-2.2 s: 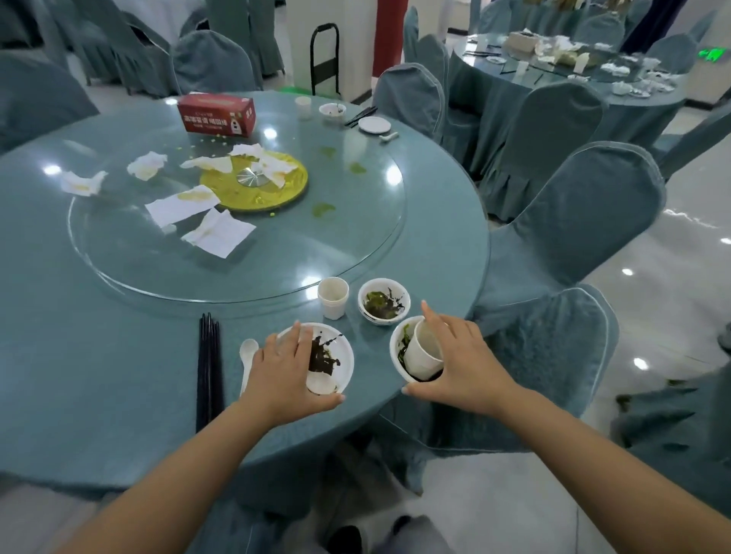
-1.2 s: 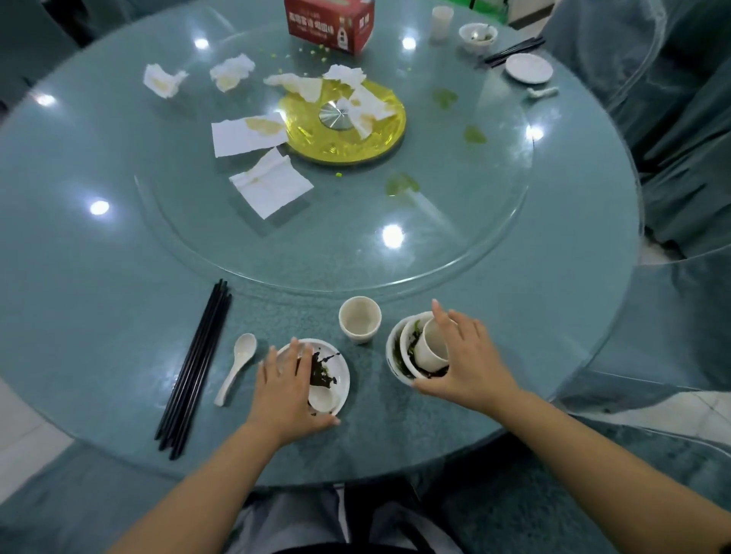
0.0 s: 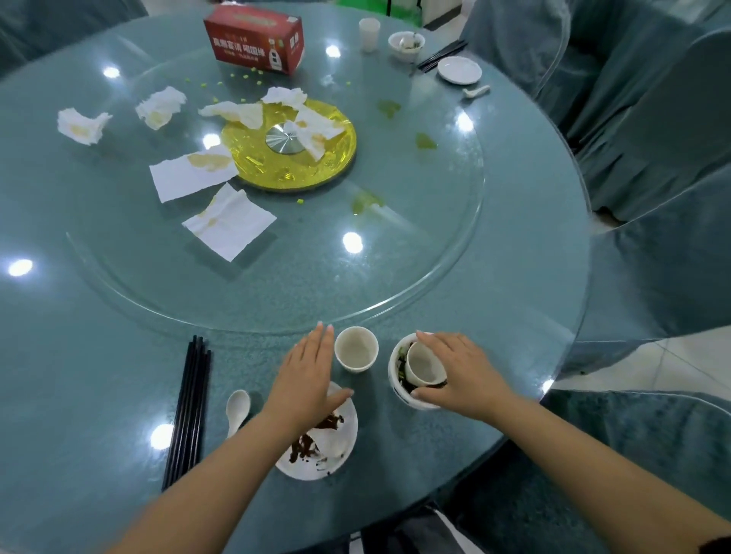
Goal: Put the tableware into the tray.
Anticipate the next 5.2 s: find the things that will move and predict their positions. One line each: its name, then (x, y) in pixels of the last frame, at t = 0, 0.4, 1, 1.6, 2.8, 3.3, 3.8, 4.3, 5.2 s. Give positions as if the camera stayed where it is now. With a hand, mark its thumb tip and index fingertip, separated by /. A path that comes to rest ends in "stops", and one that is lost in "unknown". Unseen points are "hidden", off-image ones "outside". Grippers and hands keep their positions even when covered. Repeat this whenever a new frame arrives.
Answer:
small white cup: (425, 363) (437, 354) (354, 348) (290, 358) (358, 347) (363, 353) stops
small white cup: (356, 348) (359, 349) (328, 355) (267, 366) (347, 357) (354, 363) stops
white soup spoon: (327, 441) (327, 441) (327, 441) (327, 441) (327, 441) (332, 437) (334, 422) (266, 393) (244, 412)
left hand: (357, 384)/(329, 320) (370, 374)/(355, 334) (329, 388)/(334, 329) (260, 404)/(266, 332) (274, 416)/(277, 369) (302, 416)/(318, 397) (307, 413)/(311, 413) (247, 418)/(249, 425) (234, 435)/(227, 430)
right hand: (413, 389)/(416, 331) (422, 374)/(438, 314) (343, 384)/(340, 317) (285, 395)/(252, 334) (329, 372)/(343, 318) (338, 374)/(357, 316) (361, 367)/(370, 333) (268, 388)/(269, 373) (243, 394)/(244, 382)

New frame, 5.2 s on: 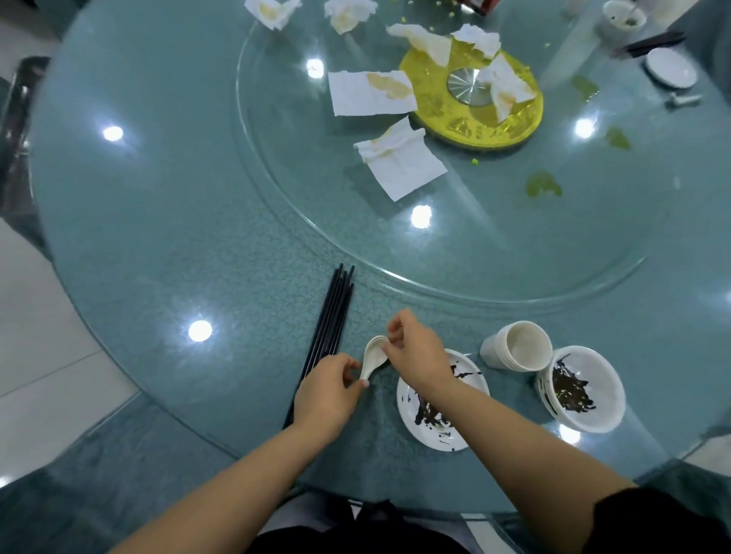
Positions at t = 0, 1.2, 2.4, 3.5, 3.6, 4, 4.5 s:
left hand: (367, 377)/(360, 369) (538, 235)/(507, 133) unknown
right hand: (385, 340)/(388, 329) (569, 216)/(624, 72) unknown

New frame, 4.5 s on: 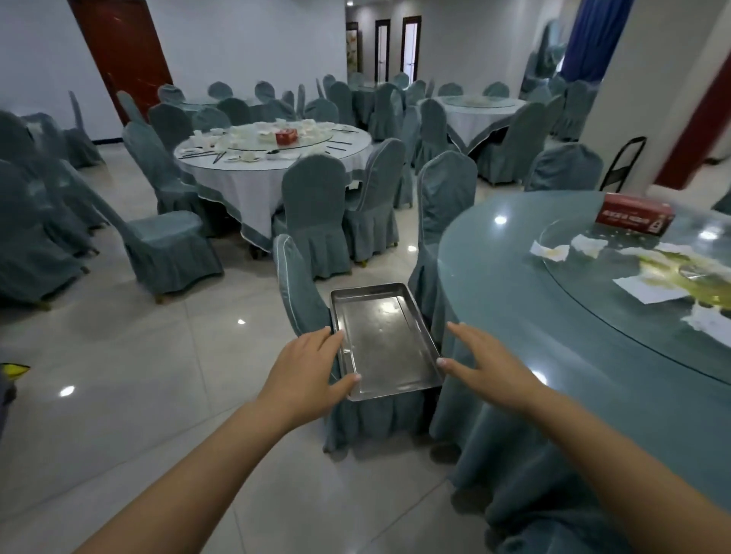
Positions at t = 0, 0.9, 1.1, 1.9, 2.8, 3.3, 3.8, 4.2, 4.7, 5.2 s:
rectangular steel tray: (384, 340) (384, 340) (384, 340) (382, 331) (368, 246) (395, 209) (422, 259) (489, 344) outside hidden
left hand: (364, 370)/(345, 320) (377, 281)/(359, 271) (373, 283)/(355, 275) (367, 337)/(348, 331) (342, 237)/(320, 231) (368, 186)/(354, 191) (415, 219)/(416, 213) (489, 275)/(497, 260) outside unknown
right hand: (438, 360)/(447, 319) (412, 277)/(420, 263) (408, 280)/(417, 268) (412, 342)/(423, 326) (401, 244)/(412, 239) (442, 212)/(461, 204) (491, 281)/(526, 278) (595, 432)/(675, 444) unknown

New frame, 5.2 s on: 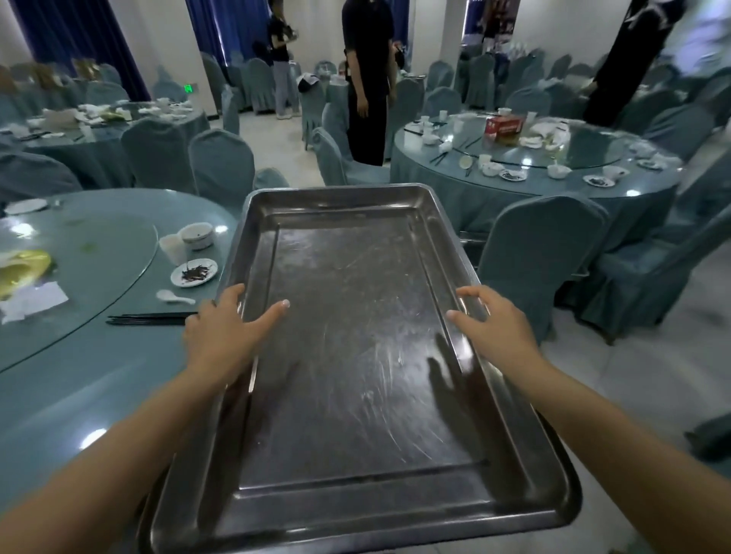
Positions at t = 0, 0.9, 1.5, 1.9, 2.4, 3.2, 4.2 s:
rectangular steel tray: (352, 343) (394, 240) (355, 219) (315, 201) (255, 204) (196, 217) (187, 258)
left hand: (283, 302)/(238, 286) (383, 174)/(349, 175) (342, 155)/(313, 157) (297, 138)/(271, 141) (244, 131)/(221, 144) (168, 144)/(150, 154) (162, 202)/(140, 209)
right hand: (449, 310)/(455, 290) (472, 169)/(472, 160) (407, 142)/(406, 137) (356, 126)/(355, 122) (292, 123)/(290, 121) (222, 134)/(221, 133) (203, 181)/(201, 174)

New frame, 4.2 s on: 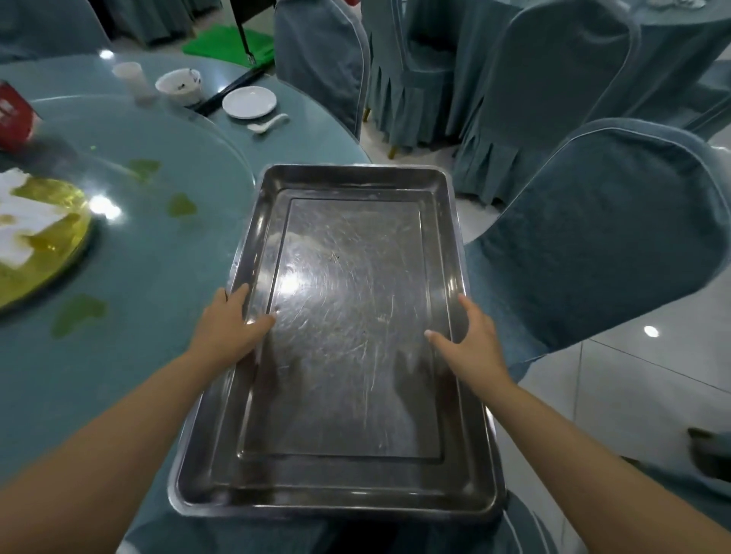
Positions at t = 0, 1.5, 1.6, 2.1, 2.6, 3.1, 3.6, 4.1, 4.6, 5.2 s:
rectangular steel tray: (348, 326) (303, 377) stops

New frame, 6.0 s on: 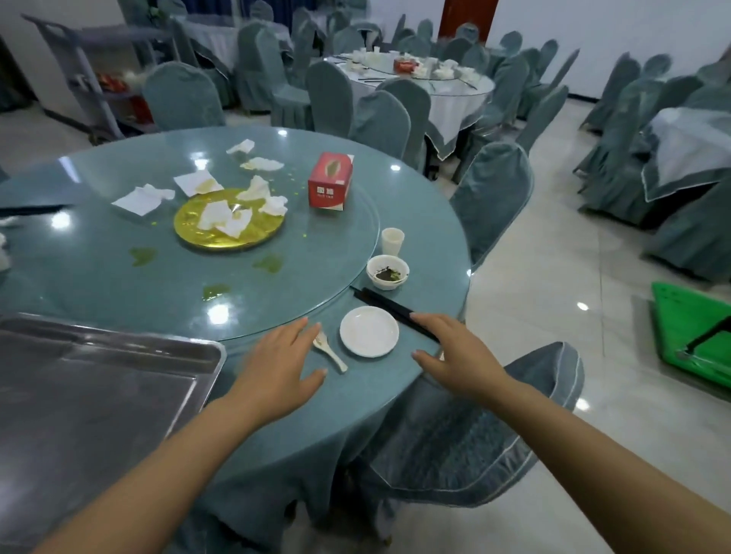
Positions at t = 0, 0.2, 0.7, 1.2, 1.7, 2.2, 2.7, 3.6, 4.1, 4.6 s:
bundle of black chopsticks: (395, 311) (395, 311) (395, 311) (395, 311) (400, 317) (398, 314) (405, 305) (313, 308) (215, 338) (134, 359)
left hand: (327, 366)/(319, 317) (346, 339)/(338, 300) (355, 329)/(342, 310) (365, 327)/(361, 304) (391, 336)/(394, 313) (378, 336)/(374, 317) (382, 316)/(367, 312) (265, 283)/(253, 276) (163, 329)/(151, 328) (86, 396)/(44, 396)
right hand: (411, 348)/(409, 310) (423, 330)/(424, 302) (422, 333)/(424, 313) (433, 343)/(417, 319) (438, 361)/(442, 325) (439, 358)/(436, 328) (444, 340)/(444, 338) (371, 320)/(369, 318) (260, 334)/(270, 332) (189, 359)/(191, 360)

